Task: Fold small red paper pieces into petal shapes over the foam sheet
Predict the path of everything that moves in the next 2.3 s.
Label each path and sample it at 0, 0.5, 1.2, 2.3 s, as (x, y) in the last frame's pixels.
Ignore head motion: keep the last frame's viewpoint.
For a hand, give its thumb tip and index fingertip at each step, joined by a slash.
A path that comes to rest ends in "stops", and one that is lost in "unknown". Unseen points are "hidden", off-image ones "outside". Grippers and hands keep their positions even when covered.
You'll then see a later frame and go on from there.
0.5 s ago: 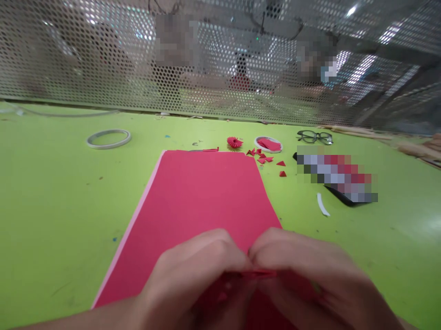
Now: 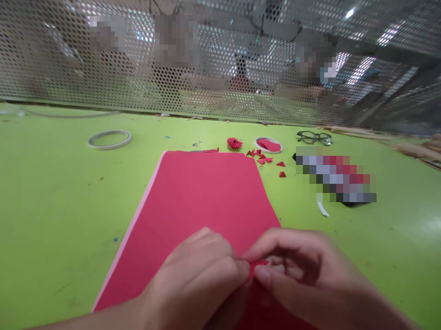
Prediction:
left hand: (238, 271)/(248, 297) (233, 268)/(239, 300) (231, 268)/(221, 324) (230, 266)/(238, 313)
right hand: (240, 290)/(244, 272) (247, 271)/(244, 268) (244, 274)/(241, 265) (240, 281)/(243, 270)

